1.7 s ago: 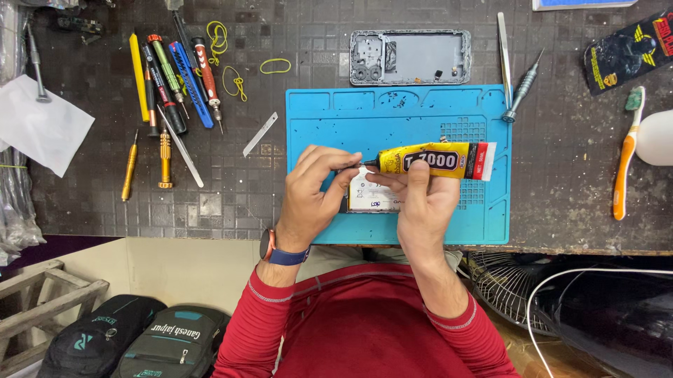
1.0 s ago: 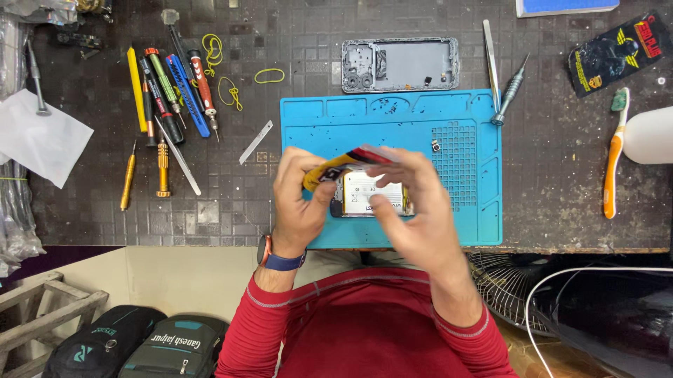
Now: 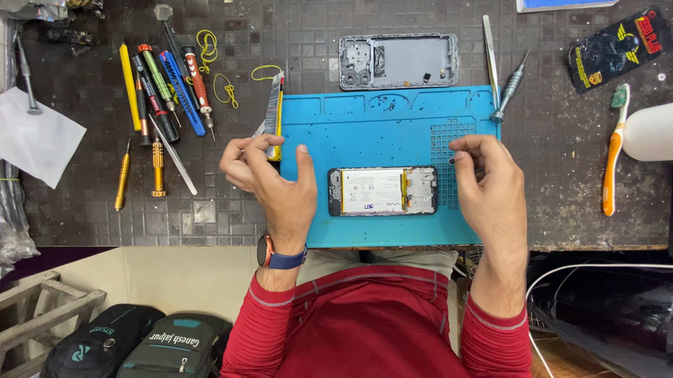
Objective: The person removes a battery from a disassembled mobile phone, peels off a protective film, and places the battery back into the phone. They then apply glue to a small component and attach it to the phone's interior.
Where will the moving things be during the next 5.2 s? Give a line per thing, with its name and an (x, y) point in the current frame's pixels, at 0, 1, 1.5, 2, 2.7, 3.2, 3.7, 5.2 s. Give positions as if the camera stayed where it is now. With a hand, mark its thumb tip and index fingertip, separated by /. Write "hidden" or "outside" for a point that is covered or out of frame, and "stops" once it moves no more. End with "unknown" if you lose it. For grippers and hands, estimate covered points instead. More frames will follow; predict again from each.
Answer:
yellow T-7000 glue tube: (276, 118) (263, 112) stops
small silver-black camera module: (452, 161) (438, 172) (431, 177) stops
left hand: (301, 153)/(277, 141) (304, 153)/(281, 142) (304, 152)/(281, 141) (304, 152)/(282, 141) (304, 150)/(283, 140) (304, 152)/(282, 140) (305, 154)/(283, 143) (310, 154)/(296, 153)
right hand: (461, 153)/(458, 147) (435, 178)/(439, 172) (435, 188)/(439, 176) (430, 183)/(439, 183) (430, 187)/(440, 178) (433, 185)/(435, 173) (448, 183)/(453, 172) (436, 190)/(439, 182)

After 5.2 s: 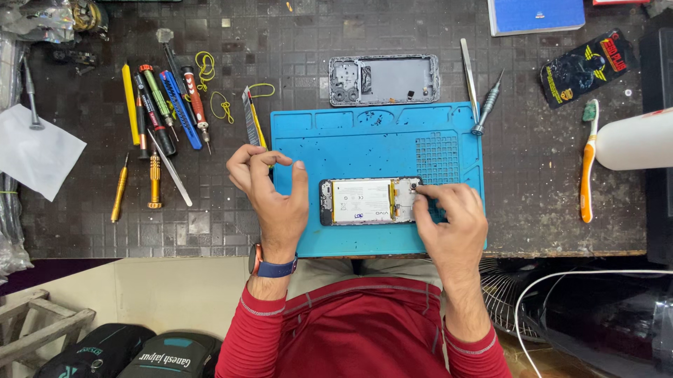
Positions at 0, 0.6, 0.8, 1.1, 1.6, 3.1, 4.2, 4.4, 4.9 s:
left hand: (300, 165)/(287, 164) (299, 164)/(286, 163) (299, 164)/(285, 163) (299, 164)/(285, 163) (298, 164)/(284, 163) (297, 163)/(285, 163) (280, 163)/(277, 145) (284, 160)/(280, 145) (298, 159)/(276, 147)
right hand: (420, 197)/(423, 189) (423, 195)/(422, 187) (433, 194)/(429, 185) (432, 208)/(425, 193) (426, 213)/(436, 185) (437, 210)/(432, 194) (436, 206)/(439, 195) (440, 201)/(445, 188) (429, 94)/(422, 82)

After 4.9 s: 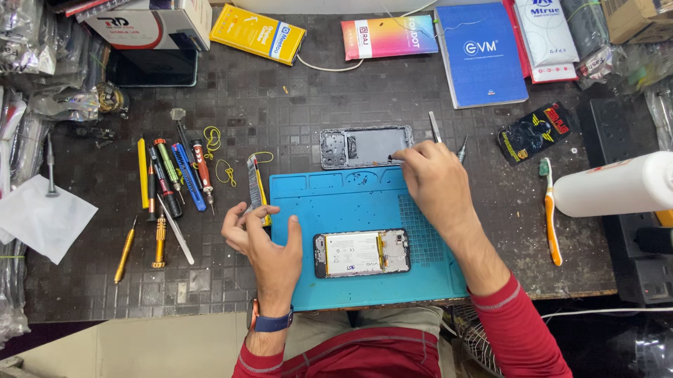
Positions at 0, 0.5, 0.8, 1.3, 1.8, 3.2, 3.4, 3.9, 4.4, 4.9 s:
small black component with flex connector: (390, 158) (393, 155) (395, 153) (423, 230) (464, 255) (377, 273) (379, 273) (380, 277) stops
left hand: (295, 221)/(275, 211) (294, 222)/(275, 212) (294, 221)/(275, 212) (295, 223)/(277, 213) (295, 222)/(277, 213) (377, 276)/(369, 268) (376, 279)/(371, 266) (376, 279)/(371, 272) (377, 282)/(375, 278) (376, 284)/(376, 281)
right hand: (407, 165)/(400, 155) (389, 157)/(390, 155) (403, 154)/(403, 148) (427, 231)/(426, 227) (464, 254)/(463, 253) (383, 279)/(387, 274) (385, 281)/(388, 276) stops

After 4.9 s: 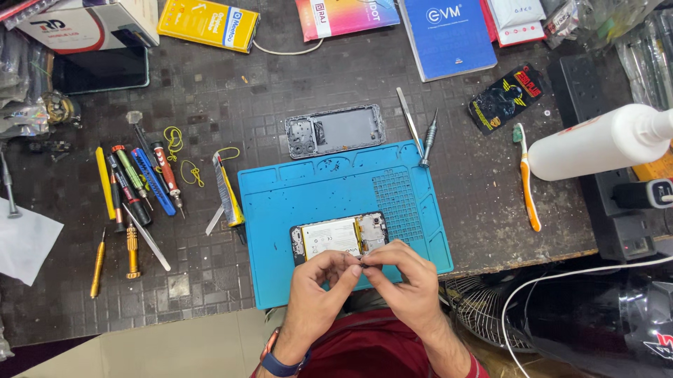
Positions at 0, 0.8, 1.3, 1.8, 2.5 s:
left hand: (357, 270)/(357, 267) (357, 270)/(356, 266) (354, 270)/(352, 272) (349, 279)/(347, 279) (347, 278)/(343, 280)
right hand: (366, 271)/(369, 259) (373, 270)/(375, 258) (431, 195)/(452, 152) outside (617, 27)/(654, 43)

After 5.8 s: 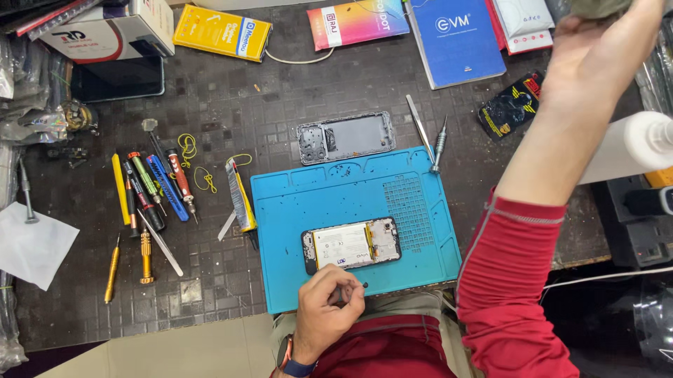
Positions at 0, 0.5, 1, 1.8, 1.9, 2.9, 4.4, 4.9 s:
small black component with flex connector: (365, 285) (365, 290) (361, 278) (355, 272) (354, 272) (345, 265) (357, 269) (360, 269)
green cleaning cloth: (597, 8) (495, 201) (421, 257) (377, 275) (374, 274) (374, 280) (419, 232) (419, 232)
left hand: (360, 287)/(355, 284) (360, 292)/(355, 289) (356, 281)/(351, 281) (353, 277)/(350, 278) (352, 277)/(350, 278) (340, 270)/(340, 272) (352, 272)/(349, 274) (359, 276)/(355, 277)
right hand: outside (483, 193)/(488, 186) (410, 249)/(409, 232) (369, 283)/(365, 269) (368, 284)/(363, 269) (372, 276)/(367, 261) (438, 228)/(446, 219) (373, 280)/(370, 267)

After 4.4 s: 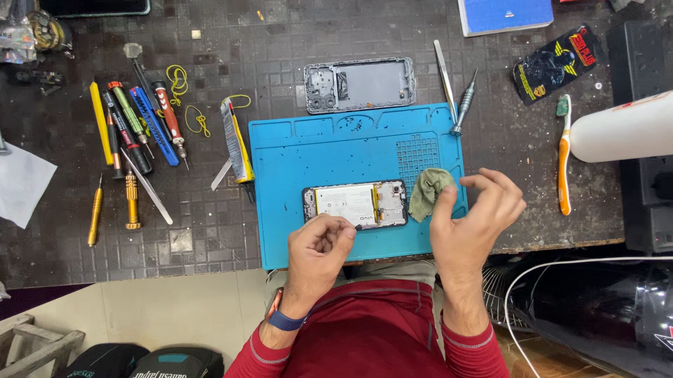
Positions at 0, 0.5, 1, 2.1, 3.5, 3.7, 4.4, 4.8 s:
small black component with flex connector: (359, 228) (363, 229) (368, 229) (407, 201) stops
left hand: (353, 231)/(350, 233) (360, 236)/(356, 237) (367, 248)/(361, 235) (366, 238)/(360, 232) (365, 238)/(360, 234) (365, 239)/(361, 234) (367, 243)/(363, 237) (369, 243)/(364, 236)
right hand: (451, 192)/(462, 182) (375, 240)/(374, 227) (378, 240)/(377, 232) (411, 209)/(412, 194) (423, 217)/(414, 201) (440, 205)/(447, 189) (397, 90)/(402, 80) (403, 81)/(413, 78)

